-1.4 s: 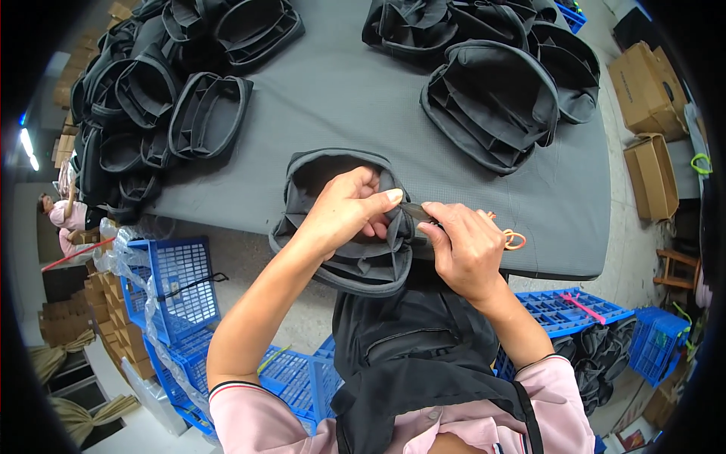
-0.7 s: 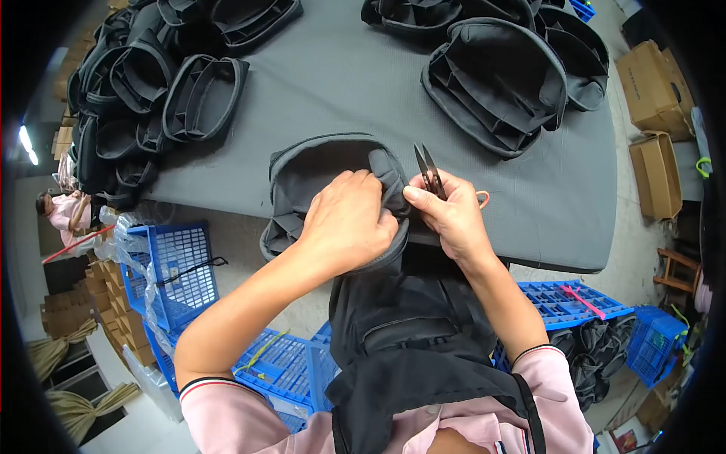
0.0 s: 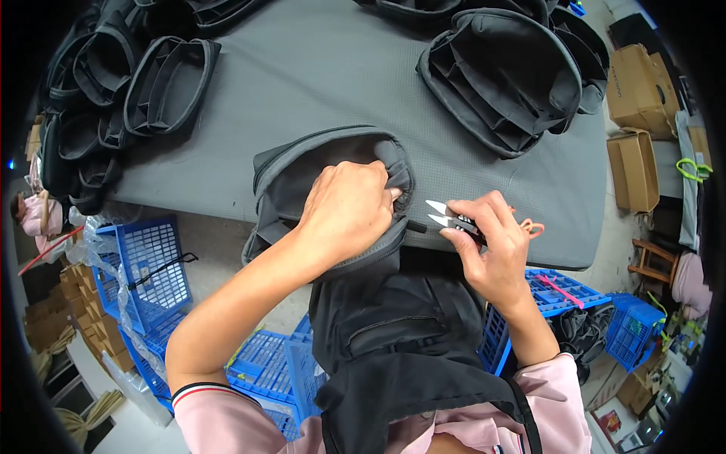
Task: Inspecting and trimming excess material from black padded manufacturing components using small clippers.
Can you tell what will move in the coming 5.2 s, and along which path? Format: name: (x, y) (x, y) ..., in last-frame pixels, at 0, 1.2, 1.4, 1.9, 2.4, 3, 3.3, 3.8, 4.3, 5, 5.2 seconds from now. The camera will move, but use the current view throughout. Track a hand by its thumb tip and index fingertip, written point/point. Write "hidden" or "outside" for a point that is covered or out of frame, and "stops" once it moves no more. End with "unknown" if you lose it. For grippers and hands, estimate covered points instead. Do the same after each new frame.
black padded zip pouch: (331, 201) (334, 200) (333, 200) (329, 201) (317, 218) (320, 218) (321, 214) stops
thread clippers with orange cord: (458, 221) (422, 156) (412, 146) (472, 170) (425, 202) (416, 198) (430, 203) (420, 227) (418, 235) (410, 236) (406, 232)
left hand: (388, 191)/(369, 197) (392, 195)/(381, 192) (403, 211)/(381, 199) (406, 209)/(377, 192) (386, 238)/(379, 202) (380, 246)/(369, 211) (397, 217)/(383, 196) (378, 184)/(375, 182) (377, 177)/(354, 196) (375, 182)/(371, 190) (376, 180)/(374, 186)
right hand: (449, 227)/(456, 207) (394, 175)/(417, 153) (382, 170)/(410, 154) (435, 166)/(450, 147) (419, 214)/(426, 184) (420, 211)/(423, 188) (426, 214)/(434, 190) (419, 235)/(424, 212) (415, 244)/(420, 221) (403, 246)/(409, 222) (404, 242)/(409, 221)

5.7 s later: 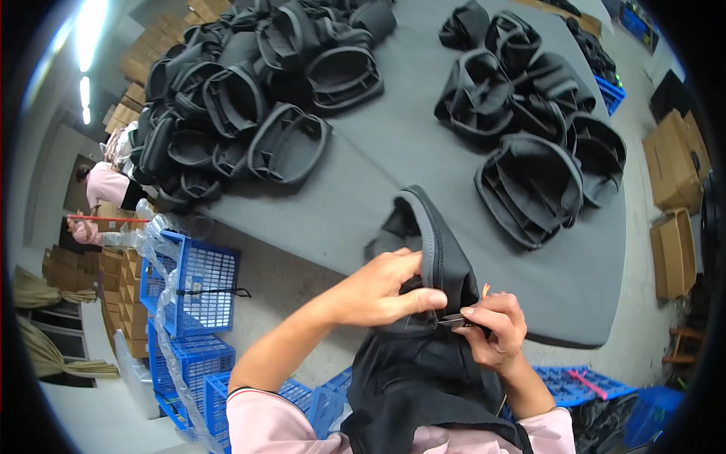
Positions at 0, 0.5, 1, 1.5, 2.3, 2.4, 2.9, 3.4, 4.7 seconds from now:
black padded zip pouch: (424, 259) (211, 27) (254, 35) stops
black padded zip pouch: (529, 188) (529, 188) (529, 191) (439, 161) (401, 245) (400, 248) (407, 247) (409, 248) (420, 243)
thread clippers with orange cord: (459, 321) (491, 314) (584, 175) (463, 313) (475, 296) (487, 303) (484, 288) (479, 287) (466, 304)
left hand: (441, 292)/(440, 273) (172, 45)/(196, 59) (461, 208)/(467, 184) (458, 223)/(459, 192) (450, 270)/(438, 267) (449, 272)/(439, 270) (453, 276)/(443, 269) (455, 276)/(444, 270) (463, 271)/(440, 268)
right hand: (453, 325)/(465, 314) (478, 298)/(478, 288) (566, 178)/(585, 168) (450, 295)/(470, 281) (458, 298)/(463, 290) (474, 301)/(483, 289) (482, 293)/(488, 280) (482, 294)/(486, 283) (460, 309)/(470, 296)

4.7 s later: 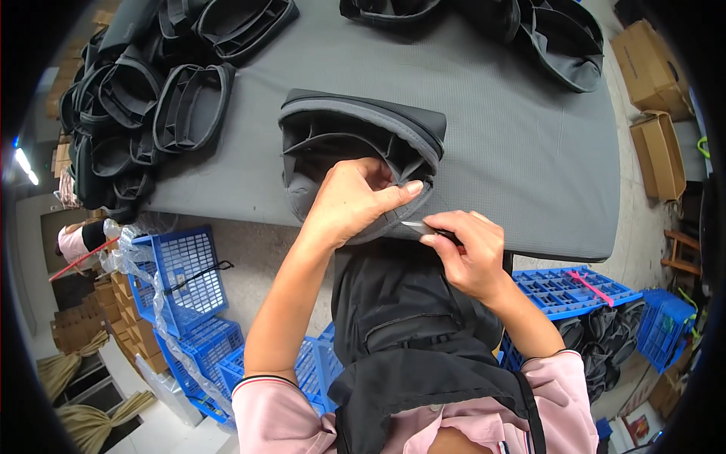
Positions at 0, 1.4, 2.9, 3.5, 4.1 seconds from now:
black padded zip pouch: (361, 162) (349, 180) (350, 200) (351, 197) (339, 158)
thread clippers with orange cord: (429, 229) (458, 203) (440, 221) stops
left hand: (416, 188)/(389, 188) (411, 236)/(410, 223) (389, 241)/(375, 266) (382, 234)/(364, 261) (379, 228)/(366, 208)
right hand: (423, 236)/(432, 219) (439, 216)/(450, 184) (435, 230)/(434, 209) (432, 227)/(439, 208) (424, 230)/(436, 207)

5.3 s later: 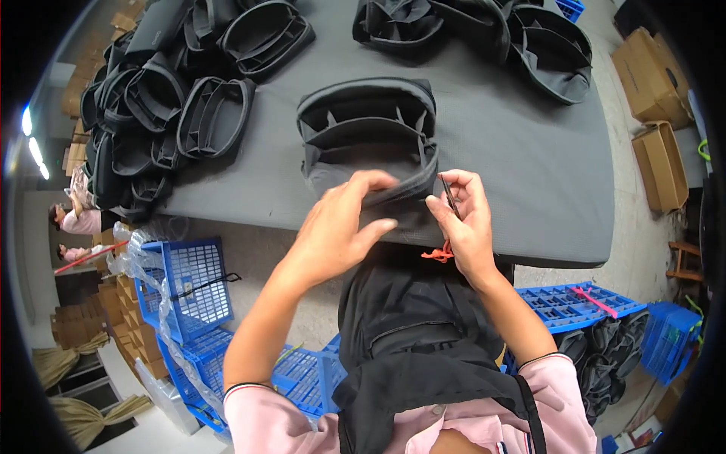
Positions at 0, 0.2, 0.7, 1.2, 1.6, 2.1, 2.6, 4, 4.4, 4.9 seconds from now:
black padded zip pouch: (368, 142) (345, 153) (360, 173) (362, 171) (367, 174) (365, 175) (363, 176) (378, 205) stops
thread clippers with orange cord: (450, 199) (439, 178) (471, 193) (462, 162) (470, 216) (455, 202) (463, 206) (468, 201) (473, 225) (456, 212)
left hand: (390, 220)/(392, 183) (354, 210)/(357, 183) (403, 158)/(397, 144) (434, 164)/(414, 154) (439, 164)/(413, 151) (440, 165)/(409, 158) (439, 164)/(413, 156) (424, 196)/(415, 200) (427, 192)/(420, 192) (430, 192)/(419, 197)
right hand: (425, 201)/(440, 176) (425, 175)/(429, 159) (439, 185)/(448, 165) (443, 173)/(439, 169) (451, 216)/(456, 199) (451, 211)/(457, 192) (456, 209)/(463, 195) (445, 201)/(453, 198) (467, 230)/(475, 213) (470, 224)/(469, 210)

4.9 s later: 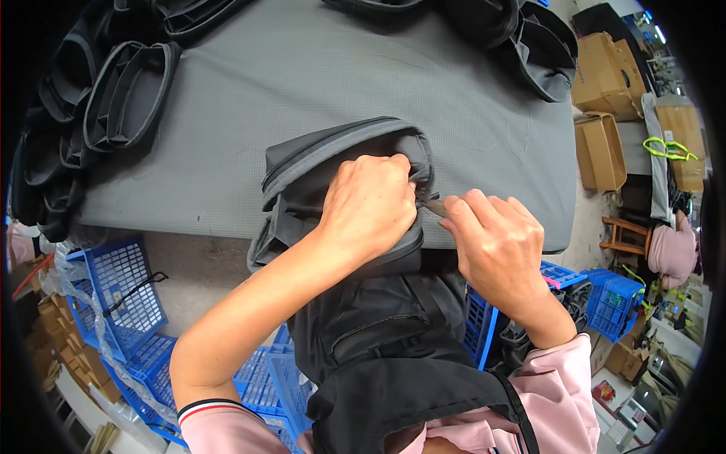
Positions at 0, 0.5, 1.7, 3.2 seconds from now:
black padded zip pouch: (344, 195) (346, 195) (344, 196) (324, 214)
thread clippers with orange cord: (440, 210) (454, 209) (417, 152) (422, 192)
left hand: (406, 184)/(391, 190) (409, 185)/(392, 188) (422, 203)/(405, 188) (402, 239)/(376, 213)
right hand: (455, 223)/(457, 209) (460, 219)/(466, 208) (427, 157)/(432, 138) (426, 205)/(437, 181)

